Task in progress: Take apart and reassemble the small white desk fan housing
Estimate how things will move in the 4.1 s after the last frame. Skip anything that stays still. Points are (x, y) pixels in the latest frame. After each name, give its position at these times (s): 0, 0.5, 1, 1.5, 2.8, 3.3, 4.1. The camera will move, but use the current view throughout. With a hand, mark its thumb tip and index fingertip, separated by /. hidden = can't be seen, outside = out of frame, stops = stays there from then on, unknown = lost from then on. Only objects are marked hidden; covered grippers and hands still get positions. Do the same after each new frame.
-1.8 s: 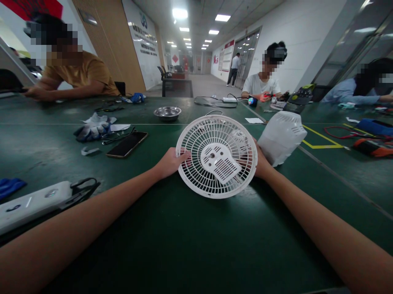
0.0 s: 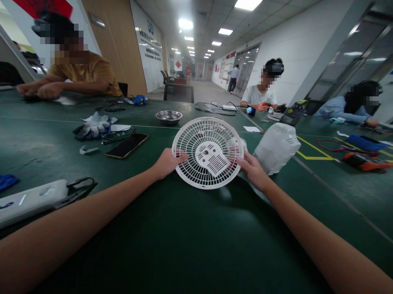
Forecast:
round white fan grille with motor: (208, 153) (209, 153) (211, 149) (205, 163) (202, 178) stops
left hand: (189, 156)/(188, 158) (181, 144)/(187, 156) (174, 139)/(175, 156) (182, 145)/(186, 152) (187, 150)/(189, 151) stops
right hand: (236, 158)/(230, 149) (227, 169)/(224, 156) (235, 165)/(234, 149) (229, 170)/(225, 157) (247, 149)/(250, 145) (246, 149)/(243, 148) (243, 150)/(245, 145)

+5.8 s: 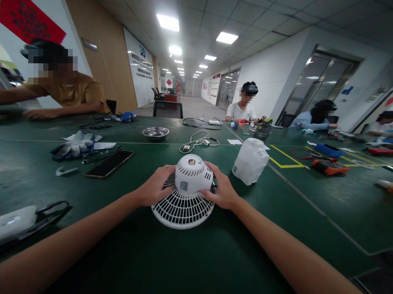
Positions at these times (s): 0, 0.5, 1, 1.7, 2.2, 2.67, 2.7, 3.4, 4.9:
left hand: (177, 186)/(184, 169) (185, 195)/(187, 173) (184, 196)/(185, 173) (184, 201)/(189, 172) (186, 193)/(189, 174) (186, 188)/(190, 173) (185, 188)/(190, 173) (180, 193)/(181, 172) (186, 195)/(185, 173)

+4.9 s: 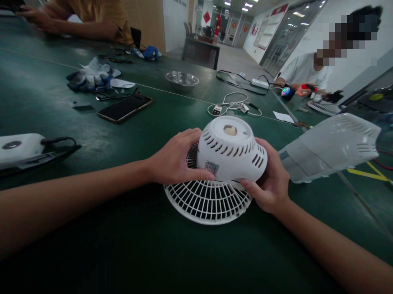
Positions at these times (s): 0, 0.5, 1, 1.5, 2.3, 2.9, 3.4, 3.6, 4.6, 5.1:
round white fan grille with motor: (209, 189) (207, 190) (209, 173) (211, 178) (205, 159) (203, 158) (204, 157) (206, 160) (223, 149) (215, 151)
white vented motor cover with QR label: (232, 150) (233, 154) (231, 150) (226, 154) (228, 139) (229, 138) (230, 135) (237, 139) (246, 143) (250, 144)
left hand: (215, 180)/(217, 146) (212, 183)/(217, 144) (210, 179)/(218, 128) (213, 198)/(224, 124) (184, 123)/(187, 115) (184, 122)/(187, 123) (186, 126)/(188, 122) (184, 122)/(189, 121) (194, 134)/(191, 139) (196, 135)/(193, 139)
right hand: (239, 180)/(254, 138) (237, 187)/(258, 146) (238, 185)/(257, 148) (235, 195)/(250, 157) (237, 183)/(255, 143) (232, 172)/(252, 135) (234, 171)/(258, 133) (231, 174)/(259, 134) unknown

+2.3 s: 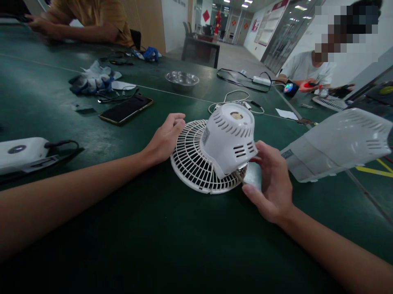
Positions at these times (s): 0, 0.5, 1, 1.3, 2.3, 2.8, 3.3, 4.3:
round white fan grille with motor: (206, 159) (204, 158) (205, 157) (207, 161) (224, 148) (216, 151) stops
white vented motor cover with QR label: (229, 139) (230, 138) (231, 134) (238, 138) (248, 142) (252, 143) (259, 138) hidden
stack of white motor covers: (336, 145) (336, 145) (336, 145) (336, 145) (336, 145) (336, 145) (336, 145) (299, 108)
plain white vented motor cover: hidden hidden hidden hidden hidden hidden (363, 135) (316, 93)
left hand: (184, 123)/(187, 115) (184, 122)/(187, 124) (186, 126)/(188, 122) (184, 123)/(189, 121) (194, 134)/(191, 139) stops
right hand: (239, 184)/(256, 142) (234, 172)/(254, 134) (235, 171)/(260, 131) (233, 175)/(261, 133) unknown

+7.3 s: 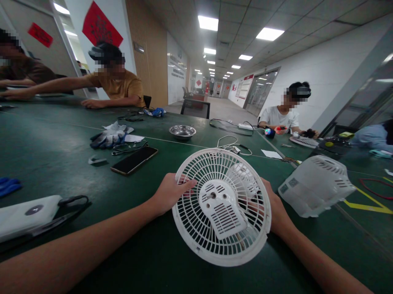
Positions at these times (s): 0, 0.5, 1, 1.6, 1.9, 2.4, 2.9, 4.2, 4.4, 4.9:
round white fan grille with motor: (221, 206) (221, 202) (235, 207) (211, 219) stops
plain white vented motor cover: (243, 181) (247, 177) (247, 177) (247, 177) (247, 177) (255, 182) (265, 188) (264, 190) (263, 187) (277, 182)
left hand: (197, 181)/(196, 186) (195, 179)/(194, 184) (188, 170)/(196, 172) (197, 180)/(199, 185) stops
right hand: (246, 197)/(252, 179) (250, 201)/(234, 192) (256, 212)/(254, 184) (236, 232)/(243, 198) (251, 196)/(256, 177) (245, 191)/(258, 171) (267, 183)/(256, 181) (268, 184)/(253, 181) (266, 183)/(255, 181) (272, 188)/(265, 182)

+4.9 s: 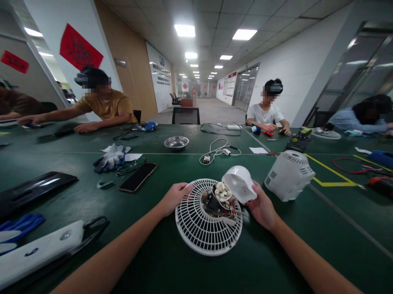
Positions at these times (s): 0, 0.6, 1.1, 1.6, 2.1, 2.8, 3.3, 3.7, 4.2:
round white fan grille with motor: (209, 216) (208, 211) (208, 214) (209, 225) (208, 230) (207, 236) stops
plain white vented motor cover: (240, 184) (242, 202) (250, 217) (254, 248) (236, 276) (227, 257) stops
left hand: (195, 185)/(197, 190) (195, 185)/(194, 185) (192, 191)/(190, 191) (201, 204)/(207, 193) (197, 202)/(207, 194) (210, 217)/(207, 202) (211, 222)/(209, 200) (211, 222)/(210, 200) (212, 224)/(210, 194)
right hand: (252, 184)/(248, 179) (250, 182)/(243, 181) (252, 187)/(244, 187) (249, 200)/(252, 183) (230, 228)/(230, 191) (229, 226)/(228, 189) (226, 226)/(228, 185) (226, 226)/(227, 187) (227, 229)/(226, 186)

